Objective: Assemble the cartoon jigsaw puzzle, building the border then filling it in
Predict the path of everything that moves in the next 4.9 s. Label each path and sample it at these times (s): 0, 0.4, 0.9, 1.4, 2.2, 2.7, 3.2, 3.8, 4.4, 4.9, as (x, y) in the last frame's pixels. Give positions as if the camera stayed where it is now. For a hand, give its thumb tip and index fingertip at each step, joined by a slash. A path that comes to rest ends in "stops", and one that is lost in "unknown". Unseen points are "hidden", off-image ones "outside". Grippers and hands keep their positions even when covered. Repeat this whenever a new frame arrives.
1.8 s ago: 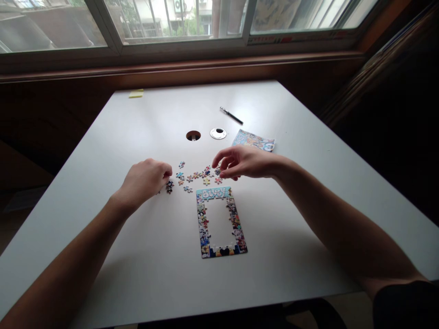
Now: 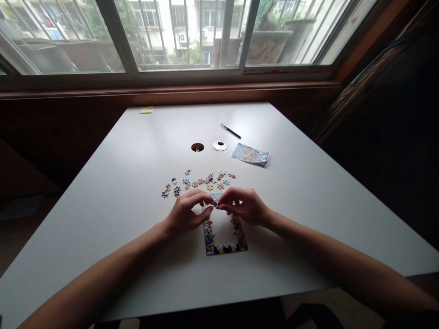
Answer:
left hand: (212, 208)/(215, 205) (213, 207)/(217, 207) (211, 204)/(213, 203) (210, 204)/(211, 204) (200, 209)/(206, 208) (201, 211)/(209, 207) (202, 211)/(212, 206) (198, 204)/(203, 200) (188, 194)/(192, 195) (177, 178)/(182, 177)
right hand: (218, 209)/(220, 204) (222, 208)/(225, 203) (225, 203)/(224, 203) (224, 202)/(221, 203) (218, 201)/(218, 206) (218, 202)/(218, 206) (224, 202)/(216, 204) (236, 179)/(230, 177) (231, 179)/(227, 175) (234, 176)/(231, 172)

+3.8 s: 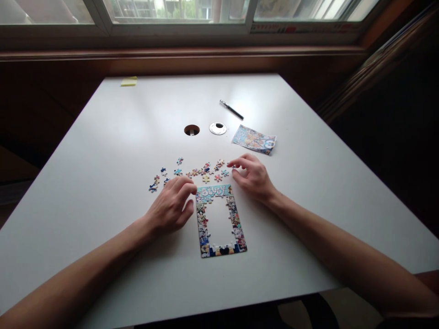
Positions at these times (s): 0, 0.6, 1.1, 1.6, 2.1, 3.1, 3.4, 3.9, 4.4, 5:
navy blue puzzle piece: (164, 171) hidden hidden (164, 168) (204, 172) (216, 184) (216, 185) (216, 182) (214, 182) (241, 169)
blue and white puzzle piece: (180, 161) (180, 161) (180, 161) (180, 161) hidden hidden (168, 162) (189, 165) (201, 190) (175, 202)
left hand: (190, 200)/(197, 196) (178, 188)/(184, 190) (166, 168)/(172, 166) (168, 169)/(165, 169) (209, 175)/(204, 168) (174, 167)/(176, 170) (171, 166)/(175, 162) (188, 166)/(188, 161) (198, 191)/(203, 188) (172, 195)/(171, 202)
right hand: (236, 169)/(229, 167) (231, 169)/(226, 164) (234, 165)/(230, 160) (236, 163)/(233, 161) (206, 177)/(210, 176) (225, 189)/(232, 195) (225, 190)/(232, 195) (224, 185)/(228, 190) (222, 185)/(226, 190) (247, 169)/(253, 174)

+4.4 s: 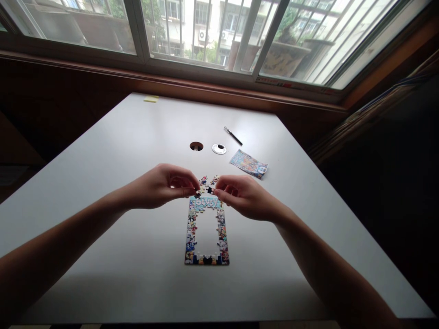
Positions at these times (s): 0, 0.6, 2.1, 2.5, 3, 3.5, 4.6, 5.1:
navy blue puzzle piece: (209, 190) (234, 186) (232, 195) stops
blue and white puzzle piece: (198, 194) (170, 205) stops
left hand: (195, 193)/(199, 193) (169, 198)/(167, 205) (163, 183)/(163, 187) (154, 202)/(155, 203) (156, 195)/(154, 200) (184, 182)/(191, 188) (168, 178)/(166, 182) (166, 177)/(164, 180)
right hand: (216, 193)/(219, 199) (239, 187)/(244, 192) (238, 194)/(242, 198) stops

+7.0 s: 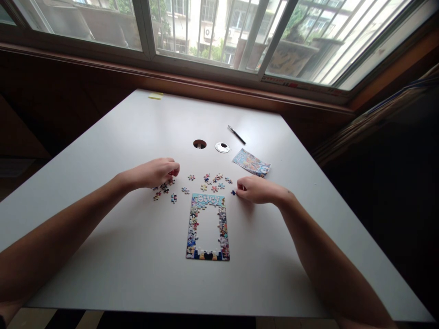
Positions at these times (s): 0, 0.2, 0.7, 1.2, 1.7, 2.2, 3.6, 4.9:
left hand: (170, 178)/(173, 179) (176, 174)/(178, 174) (183, 177)/(183, 180) (196, 194)/(212, 189) (186, 179)/(185, 187) (175, 177)/(172, 183) (181, 180)/(180, 185) (188, 184)/(194, 186)

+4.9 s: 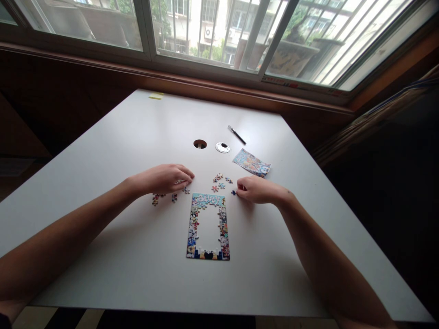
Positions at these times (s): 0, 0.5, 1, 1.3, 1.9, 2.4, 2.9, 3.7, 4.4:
red multicolored puzzle piece: (216, 179) (216, 179) (218, 183) (219, 184) (214, 180) (203, 178) (193, 176) stops
right hand: (238, 191)/(245, 196) (233, 181)/(234, 185) (223, 180)/(220, 182) (222, 181)/(221, 184) (220, 177)/(219, 181) (225, 174)/(222, 174) (236, 194)/(238, 192) (239, 195)/(236, 193) (237, 191)/(239, 189)

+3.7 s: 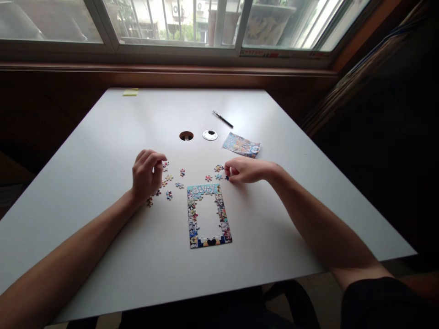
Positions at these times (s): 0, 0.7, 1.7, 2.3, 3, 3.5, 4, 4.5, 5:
sky blue patterned puzzle piece: (219, 176) (219, 176) (219, 176) (219, 176) (221, 176) (212, 192) (200, 216) stops
left hand: (161, 161)/(166, 163) (141, 160)/(148, 161) (159, 188)/(164, 187) (165, 194)/(171, 194) (173, 201)/(180, 202) (196, 223)/(210, 217) (196, 225)/(204, 217) (195, 221)/(200, 212) (196, 224)/(199, 212)
right hand: (232, 180)/(230, 178) (230, 176)/(232, 174) (228, 175)/(223, 172) (223, 179)/(219, 176) (224, 178)/(221, 176) (203, 222)/(199, 205) (206, 219)/(202, 217) (204, 218)/(199, 213) (207, 216)/(196, 210)

